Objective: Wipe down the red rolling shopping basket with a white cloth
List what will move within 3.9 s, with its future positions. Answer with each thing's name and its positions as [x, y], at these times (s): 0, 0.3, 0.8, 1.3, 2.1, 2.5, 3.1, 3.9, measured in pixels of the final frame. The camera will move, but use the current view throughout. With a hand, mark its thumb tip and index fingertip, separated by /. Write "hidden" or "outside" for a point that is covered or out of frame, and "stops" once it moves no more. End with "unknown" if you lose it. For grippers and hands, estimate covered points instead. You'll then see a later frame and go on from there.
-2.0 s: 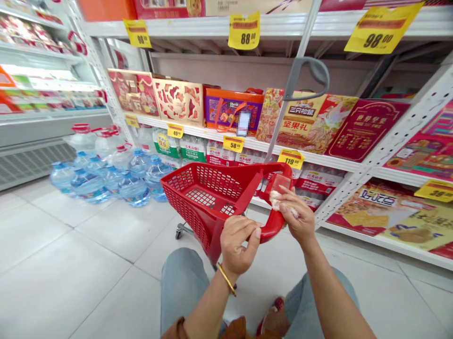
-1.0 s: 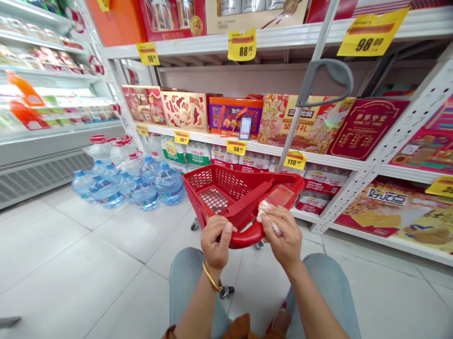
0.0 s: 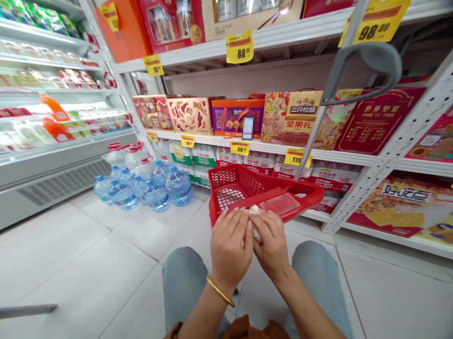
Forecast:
white cloth: [255, 218] [256, 231] [262, 212] [275, 210] [266, 212] [274, 208] [261, 211] [274, 208]
left hand: [245, 226]/[248, 213] [253, 231]/[254, 217] [256, 229]/[257, 221] [255, 228]/[257, 221] [252, 229]/[253, 223] [251, 228]/[253, 222] [249, 230]/[251, 223] [240, 227]/[243, 224]
right hand: [251, 228]/[247, 217] [254, 233]/[246, 219] [264, 228]/[257, 218] [270, 218]/[264, 209] [265, 218]/[259, 212] [271, 215]/[266, 208] [258, 220]/[253, 215] [270, 214]/[266, 207]

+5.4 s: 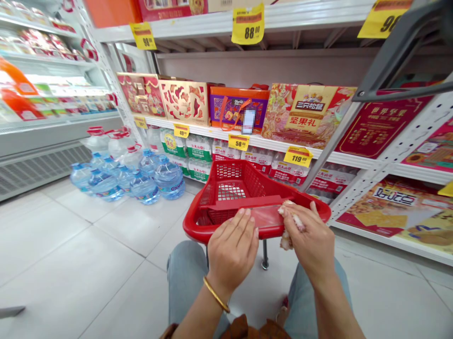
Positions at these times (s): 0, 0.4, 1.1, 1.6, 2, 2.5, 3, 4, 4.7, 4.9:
red rolling shopping basket: [246, 196] [246, 195] [245, 195] [245, 197] [242, 198] [241, 197] [241, 196] [239, 196] stops
white cloth: [290, 218] [264, 216] [273, 217] [302, 201] [270, 213] [277, 216] [282, 217] [282, 230] [275, 228] [274, 226]
left hand: [254, 232]/[259, 219] [253, 232]/[258, 218] [253, 233]/[257, 220] [254, 232]/[257, 220] [250, 233]/[254, 221] [246, 231]/[250, 220] [235, 226]/[242, 218] [263, 235]/[265, 220] [261, 234]/[265, 219] [259, 233]/[263, 220]
right hand: [284, 216]/[280, 210] [260, 225]/[254, 217] [268, 222]/[265, 216] [300, 198]/[298, 186] [261, 226]/[254, 218] [271, 222]/[265, 215] [274, 225]/[270, 212] [279, 236]/[274, 226] [269, 237]/[267, 225] [267, 236]/[264, 226]

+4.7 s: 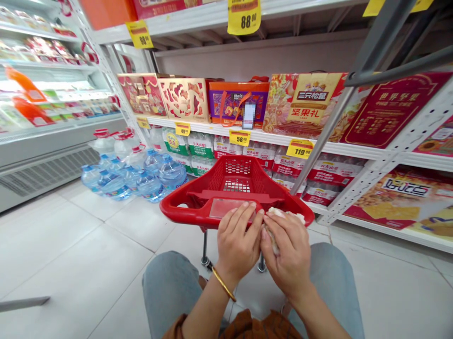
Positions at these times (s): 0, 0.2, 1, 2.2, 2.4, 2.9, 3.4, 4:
white cloth: [275, 221] [273, 219] [291, 221] [278, 245] [280, 248] [281, 233] [279, 226] [268, 236]
left hand: [261, 227]/[265, 212] [259, 227]/[263, 213] [252, 225]/[256, 213] [252, 236]/[259, 222] [266, 246]/[273, 233] [262, 245]/[270, 238] [259, 242]/[268, 240] [252, 241]/[261, 241]
right hand: [269, 230]/[266, 219] [267, 229]/[263, 219] [287, 223]/[283, 217] [275, 244]/[268, 235] [278, 251]/[271, 243] [289, 233]/[278, 230] [285, 229]/[276, 226] [272, 241]/[264, 238]

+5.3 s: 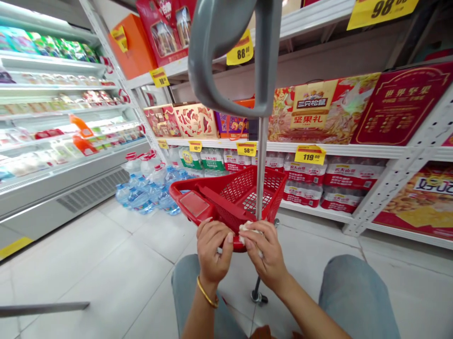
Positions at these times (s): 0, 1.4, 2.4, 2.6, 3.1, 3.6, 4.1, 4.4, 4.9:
white cloth: [247, 233] [264, 191] [251, 196] [252, 202] [256, 205] [255, 183] [256, 208] [256, 210] [255, 212]
left hand: [230, 234]/[235, 238] [249, 194]/[246, 163] [244, 195]/[247, 162] [245, 196]/[247, 164] [247, 196]/[252, 169] [244, 195]/[252, 167] [253, 203]/[252, 176] [253, 219]/[253, 195] [244, 222]/[250, 197]
right hand: [248, 241]/[240, 233] [273, 191]/[270, 181] [248, 202]/[256, 183] [247, 209]/[253, 189] [260, 193]/[256, 182] [252, 169]/[243, 168] [250, 209]/[247, 195] [254, 226]/[251, 206] [258, 218]/[250, 209]

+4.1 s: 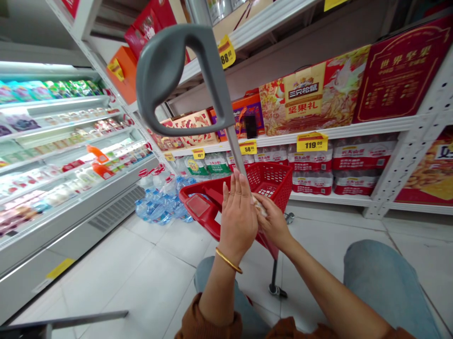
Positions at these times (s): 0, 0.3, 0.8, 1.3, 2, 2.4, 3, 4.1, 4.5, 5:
red rolling shopping basket: [242, 197] [243, 194] [243, 195] [243, 198] [251, 198] [257, 201] [263, 200] stops
white cloth: [258, 205] [259, 207] [260, 210] [264, 212] [261, 224] [265, 237] [262, 222] [271, 218] [267, 225] [270, 231]
left hand: [252, 201]/[244, 177] [257, 217]/[251, 194] [249, 220]/[250, 196] [250, 219]/[250, 196] [253, 222]/[254, 200] [251, 223]/[254, 201] [251, 221]/[254, 201] [268, 226]/[270, 216] [265, 227]/[268, 219] [265, 228]/[266, 219]
right hand: [252, 207]/[248, 195] [259, 223]/[253, 205] [263, 215]/[254, 207] [264, 209]/[257, 203] [261, 231]/[263, 216] [266, 235]/[268, 220] [260, 227]/[266, 212] [271, 227]/[271, 213] [266, 232]/[269, 218] [268, 238]/[270, 224]

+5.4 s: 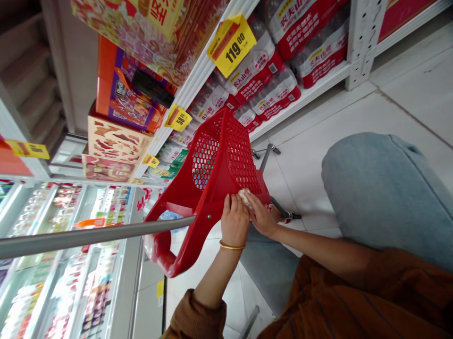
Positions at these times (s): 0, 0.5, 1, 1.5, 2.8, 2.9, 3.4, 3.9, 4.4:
white cloth: [244, 197] [248, 199] [260, 197] [256, 192] [260, 190] [260, 191] [266, 192] [252, 181] [259, 185]
left hand: [244, 208]/[242, 195] [245, 206]/[243, 196] [248, 204]/[246, 195] [256, 204]/[253, 193] [261, 202]/[260, 192] [261, 201]/[259, 192] [259, 199]/[257, 191] [254, 195]/[252, 183] [254, 195]/[251, 186]
right hand: [248, 207]/[246, 191] [252, 207]/[247, 195] [262, 204]/[257, 193] [256, 206]/[254, 192] [260, 200]/[257, 189] [260, 200]/[257, 189] [266, 195]/[262, 188] [252, 190]/[247, 179] [258, 192]/[253, 183]

